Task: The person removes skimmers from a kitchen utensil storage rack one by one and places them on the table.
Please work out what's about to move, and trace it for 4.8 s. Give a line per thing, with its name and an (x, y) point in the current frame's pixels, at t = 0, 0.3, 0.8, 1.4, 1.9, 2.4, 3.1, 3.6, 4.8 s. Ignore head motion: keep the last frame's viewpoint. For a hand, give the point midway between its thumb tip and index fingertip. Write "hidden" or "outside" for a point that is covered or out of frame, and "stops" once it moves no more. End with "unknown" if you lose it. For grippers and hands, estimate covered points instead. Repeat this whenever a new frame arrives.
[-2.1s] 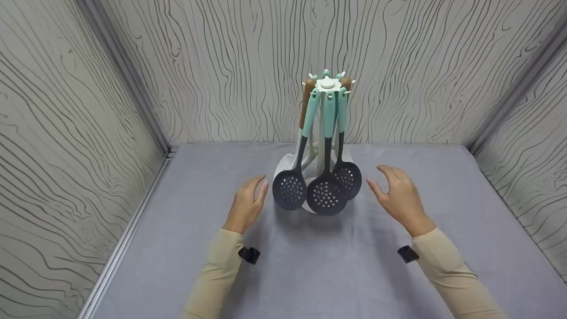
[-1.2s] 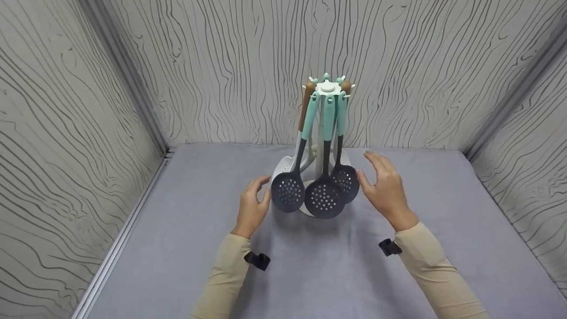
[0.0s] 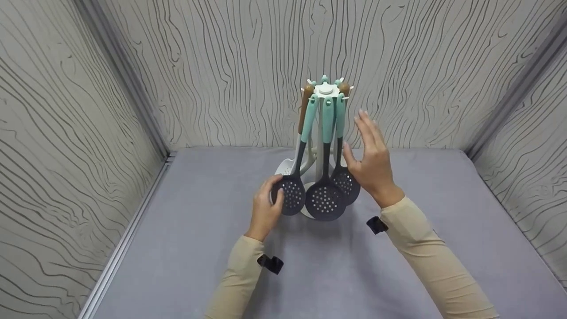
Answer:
left hand: (289, 189) (290, 189) (292, 189) (292, 185) (300, 178) (305, 178) (309, 184) (309, 184) (295, 183)
right hand: (357, 137) (350, 122) (342, 106) stops

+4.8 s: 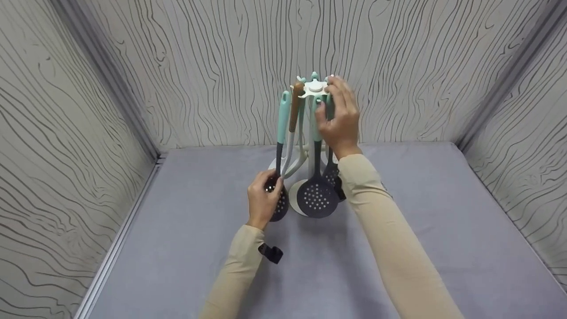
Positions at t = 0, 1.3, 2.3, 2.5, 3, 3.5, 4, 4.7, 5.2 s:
black skimmer with mint handle: (278, 170) (256, 184) (229, 199) (225, 200) (217, 203) (206, 207) (197, 208) (192, 214) (189, 218)
left hand: (287, 181) (265, 195) (239, 209) (235, 210) (227, 213) (215, 216) (207, 216) (201, 222) (197, 226)

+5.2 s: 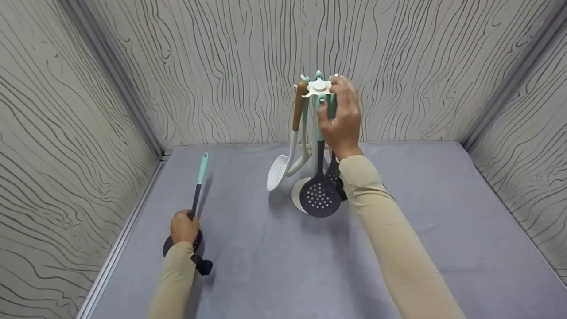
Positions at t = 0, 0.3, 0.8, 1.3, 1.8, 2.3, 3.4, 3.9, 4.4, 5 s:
black skimmer with mint handle: (193, 214) (190, 218) (188, 223) stops
left hand: (201, 222) (198, 226) (194, 234) (194, 236) (192, 237) (191, 237) (193, 232) (199, 227) (211, 225) (230, 222)

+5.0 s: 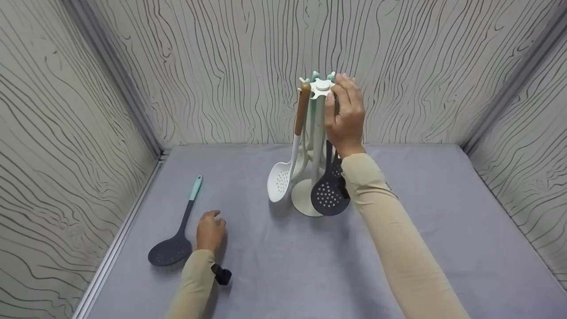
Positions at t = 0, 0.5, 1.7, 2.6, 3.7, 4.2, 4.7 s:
white skimmer with wooden handle: (295, 150) (295, 150) (295, 150) (300, 155) (300, 155) (300, 159) (303, 161)
left hand: (229, 223) (243, 220) (276, 207) (290, 189) (306, 168) (306, 172) (308, 175)

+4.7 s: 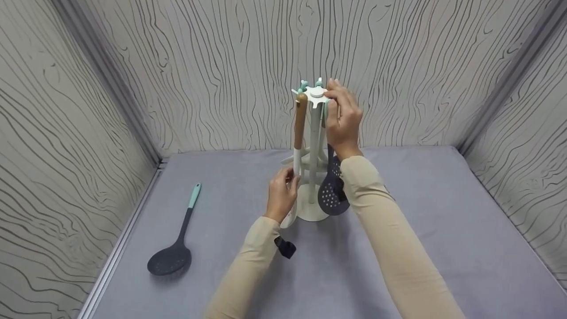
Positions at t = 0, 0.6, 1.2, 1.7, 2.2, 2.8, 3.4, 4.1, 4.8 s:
white skimmer with wooden handle: (297, 167) (298, 171) (297, 172) (296, 172) (292, 173) (286, 177) (275, 185) (265, 191) (255, 195)
left hand: (305, 180) (307, 182) (307, 183) (305, 183) (302, 184) (295, 187) (286, 195) (276, 201) (265, 205)

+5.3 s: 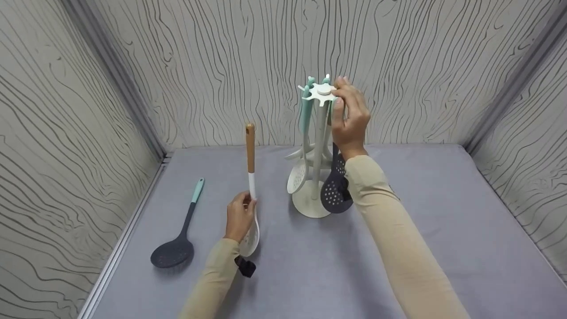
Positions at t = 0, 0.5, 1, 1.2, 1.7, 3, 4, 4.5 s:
white skimmer with wooden handle: (252, 193) (245, 195) (233, 198) (229, 199) (222, 199) (216, 205) (217, 212) (217, 215)
left hand: (263, 204) (254, 207) (242, 209) (239, 211) (232, 210) (224, 216) (223, 226) (222, 229)

